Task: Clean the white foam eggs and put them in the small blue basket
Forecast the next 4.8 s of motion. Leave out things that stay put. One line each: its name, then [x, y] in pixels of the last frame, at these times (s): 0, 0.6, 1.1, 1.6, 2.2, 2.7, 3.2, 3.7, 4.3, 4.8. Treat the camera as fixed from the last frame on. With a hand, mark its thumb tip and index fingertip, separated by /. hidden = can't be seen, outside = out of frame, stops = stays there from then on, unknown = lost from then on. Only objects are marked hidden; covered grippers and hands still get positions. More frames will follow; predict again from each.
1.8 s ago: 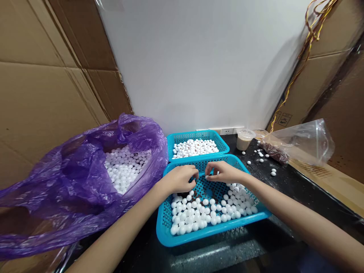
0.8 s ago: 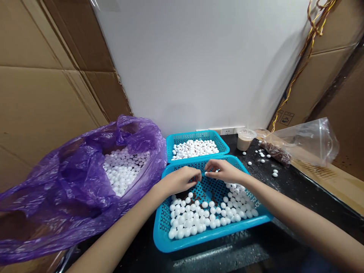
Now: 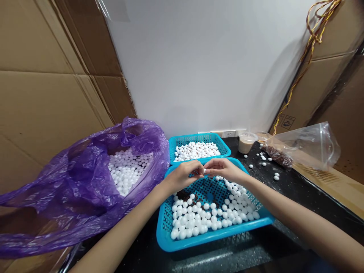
white foam egg: [205, 171] [204, 171] [204, 171] [205, 172] [206, 171] [210, 160] [207, 172] stops
left hand: [202, 176]/[202, 176] [202, 175]/[201, 175] [204, 175]/[206, 171] [206, 175]/[209, 174] [205, 174]/[209, 169] [202, 170]/[205, 165] [205, 178]/[211, 171] [207, 181]/[212, 177] [207, 180]/[213, 171] [207, 179]/[212, 176]
right hand: [205, 172]/[204, 170] [206, 173]/[203, 171] [207, 173]/[205, 170] [210, 175]/[207, 167] [210, 172]/[208, 165] [212, 161]/[213, 158] [210, 174]/[210, 166] [211, 178]/[207, 172] [212, 175]/[209, 166] [211, 177]/[209, 169]

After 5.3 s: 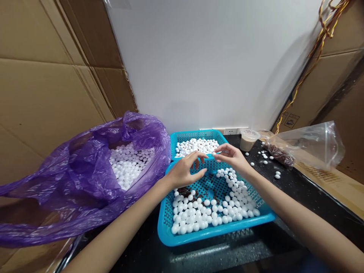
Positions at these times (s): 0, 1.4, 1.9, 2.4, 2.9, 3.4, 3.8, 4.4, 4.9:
white foam egg: hidden [200, 188] [203, 183] [205, 175] [207, 164] stops
left hand: [206, 170]/[208, 160] [200, 193]/[202, 190] [201, 185]/[205, 183] [204, 176]/[206, 174] [206, 168]/[207, 164] [207, 169]/[207, 166] stops
right hand: [216, 156]/[217, 152] [216, 194]/[215, 190] [214, 190]/[214, 188] [209, 178]/[210, 177] [213, 162]/[213, 165] [212, 163]/[213, 166] [212, 163]/[211, 165] [210, 163]/[211, 163] [210, 165]/[211, 162]

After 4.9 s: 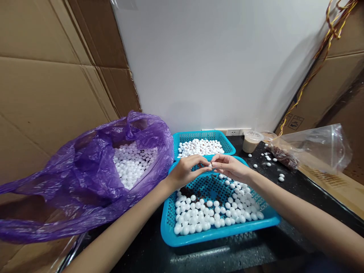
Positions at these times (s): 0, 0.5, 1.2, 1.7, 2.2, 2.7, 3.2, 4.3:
white foam egg: [216, 203] [216, 203] [216, 203] [216, 203] [216, 203] [216, 203] [216, 203] [214, 195]
left hand: [211, 170]/[210, 168] [210, 170]/[210, 167] [210, 169]/[209, 167] [208, 166]/[208, 162] [205, 165]/[206, 163] [202, 195]/[204, 195] [200, 199]/[203, 199] [203, 193]/[209, 193]
right hand: [213, 165]/[214, 163] [213, 164]/[215, 163] [213, 165]/[214, 162] [215, 160]/[217, 157] [228, 145]/[226, 142] [211, 187]/[209, 185] [215, 196]/[212, 195] [216, 200]/[216, 197]

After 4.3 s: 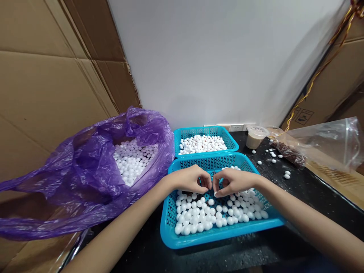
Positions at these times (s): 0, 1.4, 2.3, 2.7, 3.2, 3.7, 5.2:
white foam egg: [216, 193] [217, 196] [215, 185] [214, 166] [214, 161] [212, 163] [212, 168]
left hand: [205, 191]/[210, 191] [205, 188]/[209, 187] [207, 186]/[206, 188] [209, 166]/[209, 166] [211, 170]/[210, 163] [212, 170]/[205, 164] [212, 172]/[215, 168]
right hand: [218, 198]/[217, 194] [220, 202]/[218, 197] [218, 189]/[216, 186] [213, 168]/[215, 166] [216, 161]/[214, 161] [215, 163]/[211, 164] [215, 169]/[212, 169]

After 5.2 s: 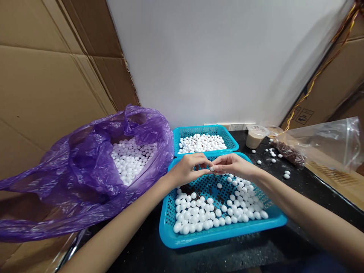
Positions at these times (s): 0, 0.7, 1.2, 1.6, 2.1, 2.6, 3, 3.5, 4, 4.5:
white foam egg: hidden hidden hidden [203, 199] [205, 193] [207, 190] [209, 165] [210, 166] stops
left hand: [211, 172]/[215, 168] [208, 167]/[209, 164] [202, 197]/[203, 197] [202, 200]/[205, 200] [204, 197]/[206, 194] [208, 194]/[209, 191] [210, 169]/[209, 163] [210, 173]/[208, 164] [210, 172]/[198, 166] [210, 172]/[194, 166]
right hand: [215, 169]/[211, 169] [226, 146]/[225, 139] [212, 183]/[208, 183] [217, 195]/[216, 195] [217, 204]/[216, 200] [211, 196]/[215, 194] [216, 162]/[217, 165] [215, 162]/[214, 166] [214, 164]/[214, 168] [212, 166]/[214, 165]

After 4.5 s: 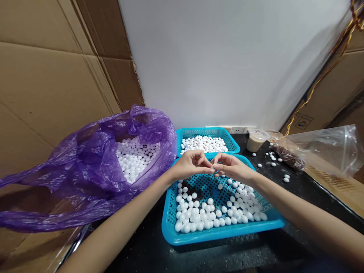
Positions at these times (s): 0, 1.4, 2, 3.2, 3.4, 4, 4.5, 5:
white foam egg: [224, 209] [224, 209] [224, 209] [225, 210] [217, 187] [215, 165] stops
left hand: [213, 172]/[197, 165] [195, 154]/[197, 151] [203, 189]/[201, 189] [205, 186]/[206, 187] [211, 179]/[212, 179] [212, 162]/[210, 165] stops
right hand: [215, 166]/[217, 166] [219, 154]/[219, 158] [217, 158]/[218, 160] [229, 216]/[226, 209] [218, 192]/[218, 188] [215, 170]/[215, 165] stops

